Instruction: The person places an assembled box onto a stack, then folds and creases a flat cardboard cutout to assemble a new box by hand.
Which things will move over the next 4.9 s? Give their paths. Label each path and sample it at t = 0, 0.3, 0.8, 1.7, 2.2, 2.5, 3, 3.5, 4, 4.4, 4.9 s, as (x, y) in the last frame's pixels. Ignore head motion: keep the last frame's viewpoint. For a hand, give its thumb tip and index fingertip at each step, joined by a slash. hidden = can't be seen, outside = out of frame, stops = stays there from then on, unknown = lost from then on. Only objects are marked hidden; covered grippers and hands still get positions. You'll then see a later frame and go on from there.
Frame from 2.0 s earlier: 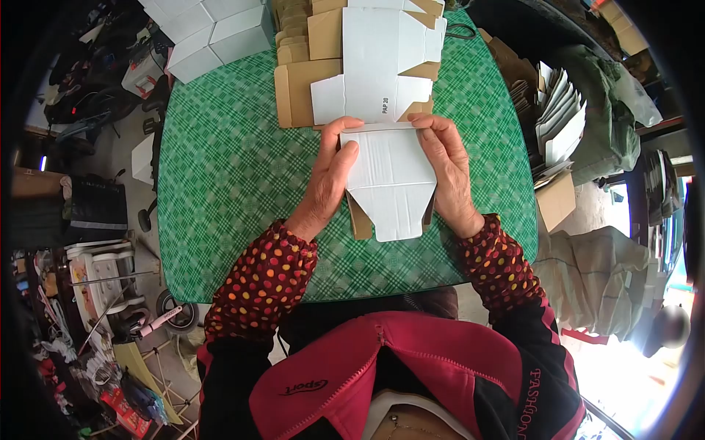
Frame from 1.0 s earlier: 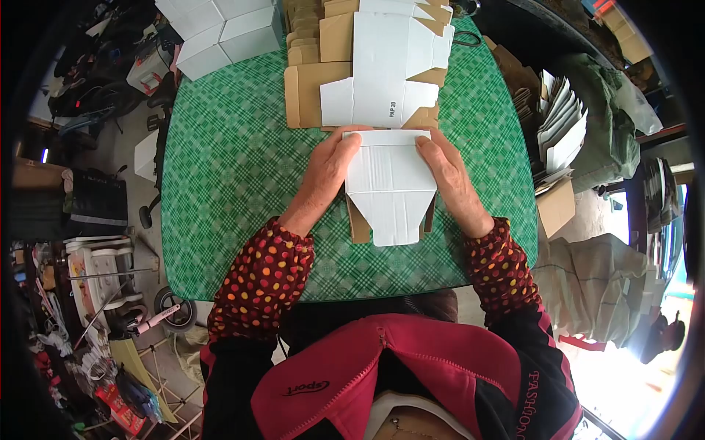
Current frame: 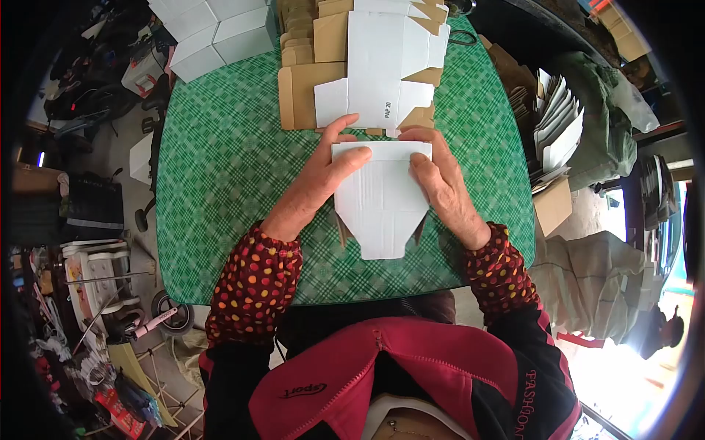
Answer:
white cardboard box: (382, 194) (389, 199) (388, 200) (382, 190) (382, 190) (384, 189) (390, 205) (362, 185) (334, 159) (333, 160) (325, 170)
left hand: (359, 148)/(358, 123) (382, 169)/(366, 126) (384, 169)/(371, 128) (373, 175)/(364, 121) (379, 180)/(363, 121) (379, 182)/(365, 122) (362, 183)/(365, 138) (317, 177)/(343, 146) (277, 160)/(300, 144) (274, 159)/(289, 144) (276, 163)/(297, 145)
right hand: (412, 157)/(402, 148) (406, 167)/(401, 150) (406, 168)/(402, 152) (395, 176)/(403, 133) (401, 180)/(406, 136) (406, 177)/(408, 133) (413, 171)/(406, 130) (448, 95)/(398, 75) (637, 197)/(591, 151) (621, 368)/(600, 370) (592, 353)/(580, 353)

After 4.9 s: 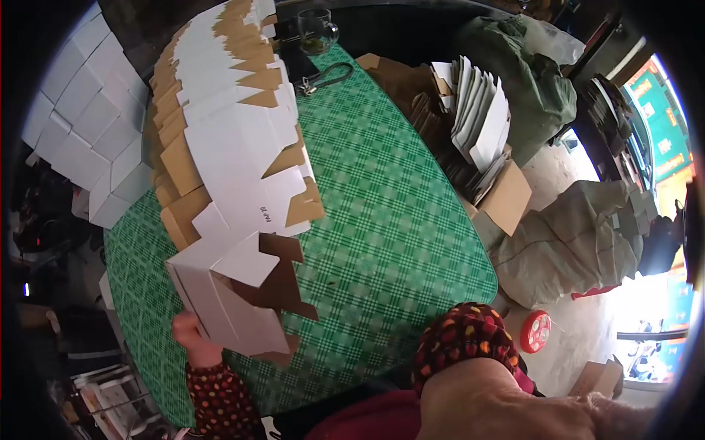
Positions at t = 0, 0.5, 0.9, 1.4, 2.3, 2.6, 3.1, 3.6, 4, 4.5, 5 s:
white cardboard box: (237, 295) (242, 291) (249, 283) (254, 277) (191, 280) (162, 308) (232, 294) (249, 298) (268, 317) (260, 307) (247, 297)
left hand: (192, 306)/(203, 281) (191, 309)/(204, 284) (200, 311)/(208, 287) (204, 309)/(209, 280) (157, 308)/(157, 281) (155, 322)/(154, 280) (195, 344)/(168, 252) (192, 323)/(185, 260) (202, 329)/(202, 264) (200, 308)/(208, 253) (187, 294)/(201, 247)
right hand: outside outside (567, 427)/outside unknown

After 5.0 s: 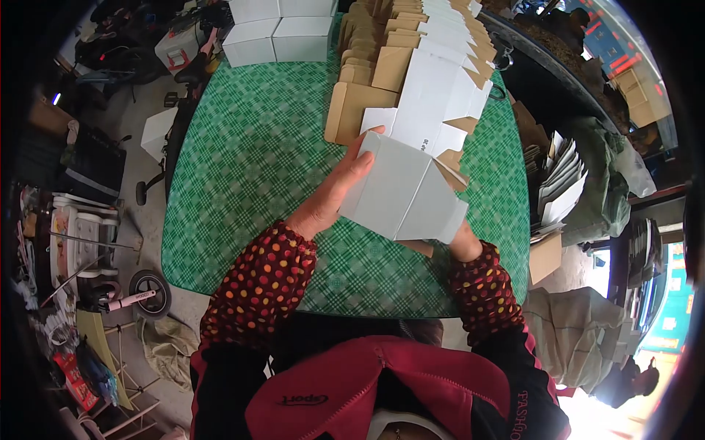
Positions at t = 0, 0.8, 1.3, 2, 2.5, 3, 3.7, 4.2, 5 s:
white cardboard box: (401, 189) (381, 162) (384, 161) (382, 167) (386, 171) (384, 171) (379, 174) (409, 217) (395, 188)
left hand: (370, 151)/(381, 130) (329, 129)/(362, 127) (330, 130)/(362, 132) (330, 139)/(358, 132) (339, 127)/(364, 117) (336, 129)/(363, 127) (342, 138)/(364, 113) (396, 190)/(405, 155) (368, 149)/(377, 128)
right hand: (402, 205)/(400, 163) (634, 364)/(595, 372) (606, 428)/(579, 430) outside outside (596, 439)/(599, 439) (410, 209)/(402, 185) (411, 215)/(390, 184) (420, 172)/(396, 162)

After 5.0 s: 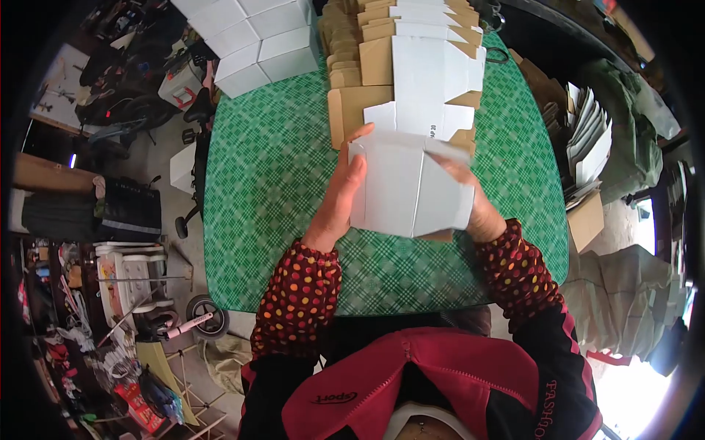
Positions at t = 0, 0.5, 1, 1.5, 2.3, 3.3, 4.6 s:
white cardboard box: (405, 185) (391, 177) (399, 183) (406, 199) (413, 199) (409, 199) (406, 201)
left hand: (364, 156)/(374, 129) (344, 144)/(362, 125) (353, 153)/(366, 127) (378, 170)/(389, 135) (368, 167)/(383, 134) (355, 163)/(377, 123) (352, 158)/(384, 129)
right hand: (427, 163)/(405, 156) (472, 158)/(415, 164) (480, 149)/(413, 161) (465, 178)/(423, 170) (474, 186)/(437, 167) (460, 181)/(436, 165) (447, 183)/(423, 165)

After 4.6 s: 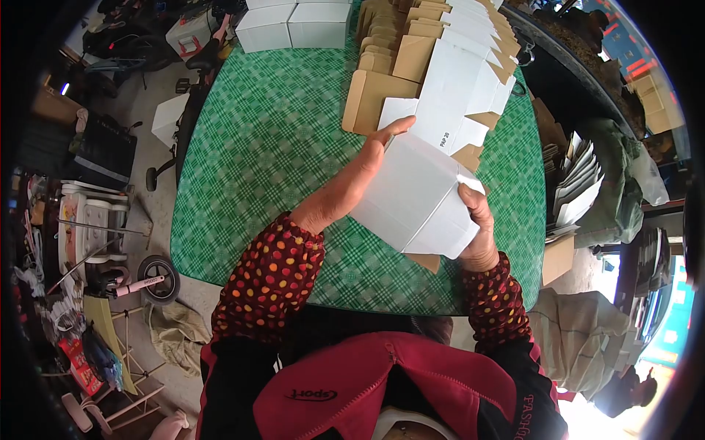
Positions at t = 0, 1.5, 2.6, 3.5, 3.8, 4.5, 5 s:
white cardboard box: (414, 198) (425, 184) (450, 213) (442, 216) (446, 217) (456, 219) (436, 226)
left hand: (381, 139)/(411, 122) (384, 147)/(398, 150) (416, 188)/(434, 163) (394, 178)/(414, 160) (407, 200)/(435, 161) (422, 212)/(440, 156) (417, 195)/(437, 160)
right hand: (459, 190)/(433, 168) (442, 226)/(418, 177) (458, 194)/(427, 172) (445, 204)/(426, 171) (454, 187)/(418, 169) unknown

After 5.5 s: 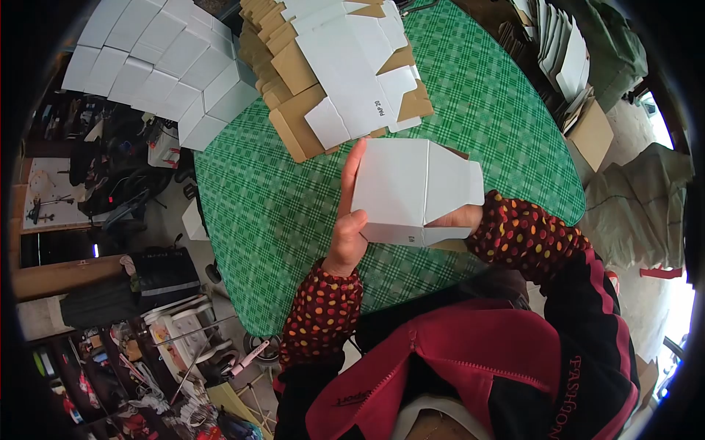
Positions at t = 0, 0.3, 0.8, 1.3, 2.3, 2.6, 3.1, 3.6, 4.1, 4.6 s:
white cardboard box: (410, 189) (411, 187) (413, 189) (408, 198) (408, 192) (406, 192) (415, 159) (414, 174) (420, 156) (406, 171)
left hand: (366, 216)/(363, 140) (371, 219)/(360, 137) (379, 208)/(364, 138) (349, 192)/(369, 149) (355, 208)/(367, 152) (360, 192)/(364, 139) (372, 185)/(364, 147) (362, 182)/(369, 155) (364, 184)/(372, 154) (356, 189)/(362, 157)
right hand: (421, 165)/(387, 172) (425, 165)/(393, 168) (416, 165)/(387, 166) (430, 179)/(387, 164) (432, 195)/(390, 159) (419, 211)/(393, 186) unknown

